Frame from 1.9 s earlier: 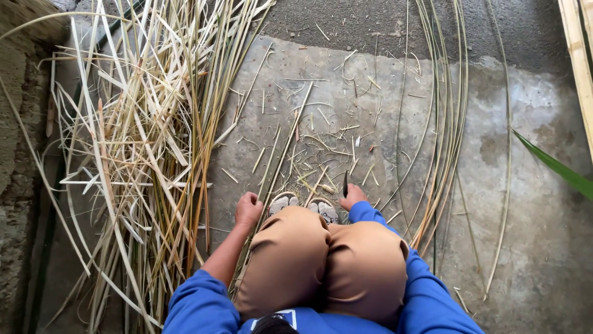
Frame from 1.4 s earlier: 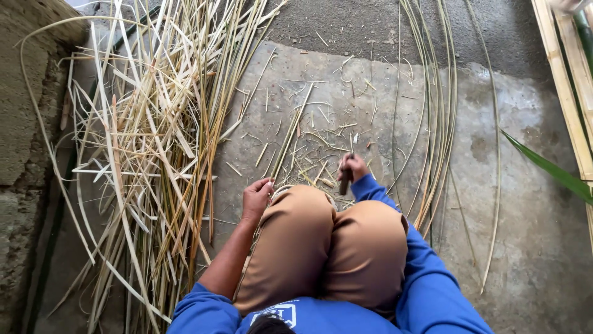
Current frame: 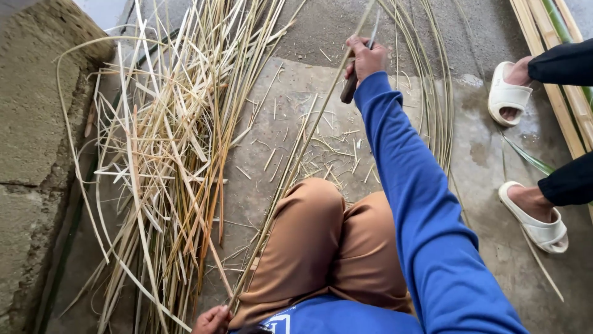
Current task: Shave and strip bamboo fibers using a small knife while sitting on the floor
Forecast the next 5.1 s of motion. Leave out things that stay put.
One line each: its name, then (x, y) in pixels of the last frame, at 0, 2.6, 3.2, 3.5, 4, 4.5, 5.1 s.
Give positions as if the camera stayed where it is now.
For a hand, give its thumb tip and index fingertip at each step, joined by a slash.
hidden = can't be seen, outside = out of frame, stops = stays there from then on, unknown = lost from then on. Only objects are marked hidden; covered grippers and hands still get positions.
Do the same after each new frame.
small knife with dark wooden handle: (359, 63) (317, 111) (337, 105) (343, 113) (337, 112) (322, 120) (314, 136)
long thin green bamboo strip: (295, 153) (271, 217) (258, 193) (253, 201) (261, 203) (271, 191) (276, 191)
left hand: (225, 309)/(231, 318) (212, 322)/(212, 318) (266, 192)/(260, 187) (260, 198)/(252, 195) (264, 202)/(257, 200) (269, 192)/(272, 189) (272, 194)/(274, 189)
right hand: (353, 38)/(352, 42) (302, 100)/(302, 103) (331, 110)/(337, 109) (339, 119)/(347, 120) (332, 116)/(340, 118) (314, 110)/(310, 115) (298, 117)/(292, 123)

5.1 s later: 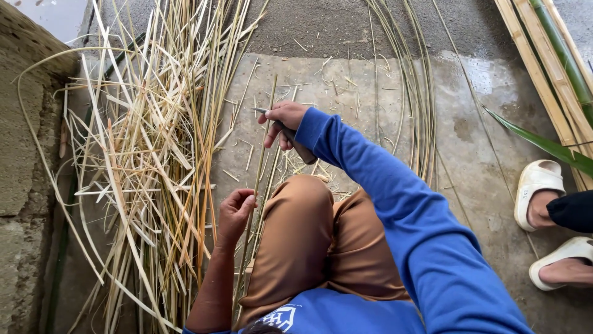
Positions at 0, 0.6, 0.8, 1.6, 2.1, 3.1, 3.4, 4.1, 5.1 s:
small knife with dark wooden handle: (287, 133) (285, 133) (287, 137) (290, 139) (290, 134) (334, 153) (315, 146) (298, 151) (297, 148)
long thin green bamboo strip: (256, 193) (256, 150) (253, 148) (256, 145) (258, 151) (263, 150) (272, 147) (279, 145) (279, 145)
left hand: (252, 197)/(254, 192) (254, 144)/(260, 138) (252, 140)/(256, 137) (252, 142)/(259, 140) (255, 149)/(260, 147) (262, 146)/(263, 141) (272, 145)/(275, 142) (280, 143)/(283, 145) (279, 147)/(281, 144)
right hand: (268, 115)/(263, 122) (264, 115)/(261, 117) (263, 119)/(259, 120) (267, 121)/(262, 116) (272, 117)/(267, 116) (326, 140)/(323, 144) (307, 136)/(298, 130) (289, 144)/(279, 137) (289, 139)/(284, 137)

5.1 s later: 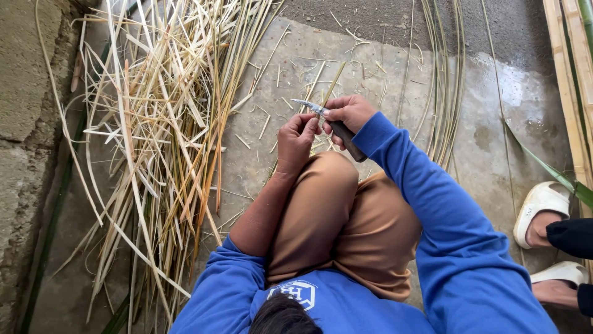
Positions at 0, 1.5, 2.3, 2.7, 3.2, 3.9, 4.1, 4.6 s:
small knife with dark wooden handle: (334, 125) (335, 127) (349, 110) (372, 96) (346, 130) (355, 116) (355, 119) (360, 113)
long thin green bamboo strip: (316, 119) (311, 126) (313, 133) (304, 136) (319, 125) (324, 121) (324, 120) (325, 129)
left hand: (316, 121)/(318, 118) (313, 126)/(315, 125) (313, 134)/(314, 132) (303, 138)/(305, 137) (319, 124)/(322, 122) (321, 121)/(324, 122) (323, 120)/(325, 121) (324, 128)/(324, 128)
right hand: (327, 114)/(322, 111) (325, 118)/(320, 116) (341, 94)/(342, 94) (370, 78)/(361, 75) (340, 116)/(331, 107) (346, 99)/(341, 90) (344, 105)/(340, 96) (350, 95)/(352, 93)

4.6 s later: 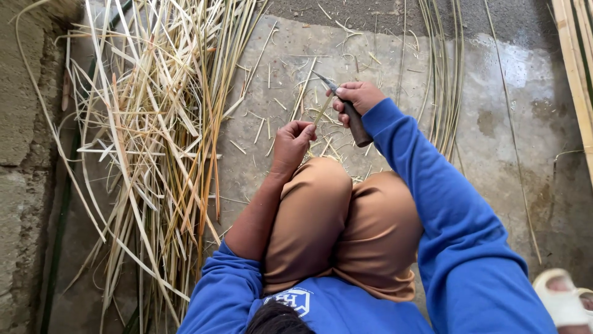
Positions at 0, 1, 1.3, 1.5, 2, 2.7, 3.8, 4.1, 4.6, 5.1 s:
small knife with dark wooden handle: (347, 107) (384, 84) (367, 112) (348, 125) (340, 129) (349, 118) (345, 127) (352, 113) (358, 110) (339, 121)
long thin green bamboo strip: (313, 126) (304, 135) (304, 122) (312, 118) (319, 121) (318, 125) (315, 126) (315, 128) (311, 127) (309, 123)
left hand: (312, 125)/(313, 125) (305, 136)/(306, 136) (302, 121)/(303, 116) (308, 115)/(310, 112) (316, 118)/(317, 116) (315, 125)/(316, 120) (311, 125)/(313, 122) (311, 129)/(313, 125) (309, 128)/(310, 124) (304, 126)/(306, 121)
right hand: (336, 90)/(338, 88) (377, 71)/(371, 70) (360, 94)/(358, 88) (340, 112)/(332, 101) (331, 118)/(322, 109) (343, 103)/(337, 97) (336, 116)/(326, 107) (345, 101)/(337, 92) (352, 94)/(345, 84) (332, 110)/(323, 97)

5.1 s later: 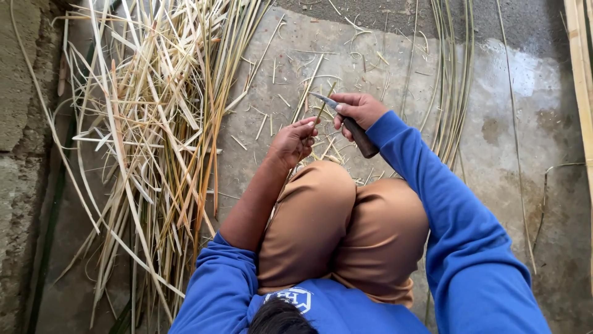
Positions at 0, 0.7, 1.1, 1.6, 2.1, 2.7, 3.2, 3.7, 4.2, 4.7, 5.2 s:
small knife with dark wooden handle: (347, 121) (338, 133) (341, 128) (355, 126) (343, 135) (371, 102) (345, 133) (347, 128) (358, 110) (344, 135) (367, 105)
left hand: (311, 123)/(314, 118) (314, 124)/(314, 120) (315, 125)/(315, 121) (315, 123)/(315, 119) (317, 124)/(317, 120) (320, 127)/(321, 122) (316, 124)/(319, 119) (319, 125)/(319, 119) (322, 126)/(322, 121) (317, 124)/(320, 122) (322, 129)/(325, 124)
right hand: (341, 109)/(332, 95) (330, 122)/(319, 114) (334, 114)/(326, 106) (347, 110)/(338, 96) (336, 121)/(325, 110) (367, 82)/(360, 73) (336, 120)/(325, 110) (339, 113)/(330, 107) (356, 90)/(352, 86) (336, 122)/(326, 116) (364, 84)/(359, 83)

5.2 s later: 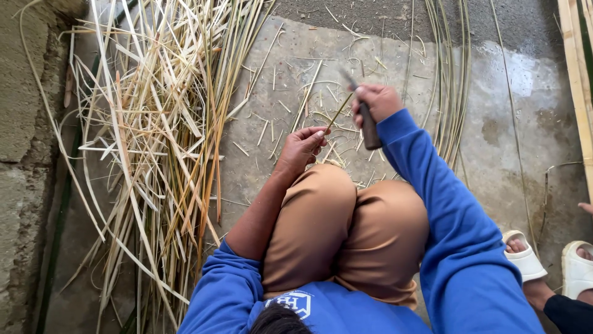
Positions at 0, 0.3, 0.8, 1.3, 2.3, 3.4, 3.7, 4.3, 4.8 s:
small knife with dark wooden handle: (364, 109) (352, 132) (347, 132) (375, 107) (371, 104) (355, 119) (355, 120) (356, 124) (358, 127)
long thin green bamboo strip: (325, 131) (321, 129) (322, 129) (321, 131) (318, 133) (327, 106) (328, 108) (329, 113) (331, 116)
left hand: (321, 133)/(324, 129) (318, 129)/(320, 124) (318, 130)/(320, 125) (316, 129)/(320, 126) (312, 132)/(317, 128) (328, 100)/(331, 96) (328, 103)/(329, 101) (328, 108)/(329, 107) (330, 114)/(332, 110)
right hand: (361, 89)/(355, 88) (342, 117)/(335, 110) (337, 120)/(328, 114) (371, 88)/(364, 82) (366, 85)/(360, 76) (348, 107)/(338, 84) (348, 108)/(336, 88) (347, 114)/(336, 96) (348, 117)/(338, 100)

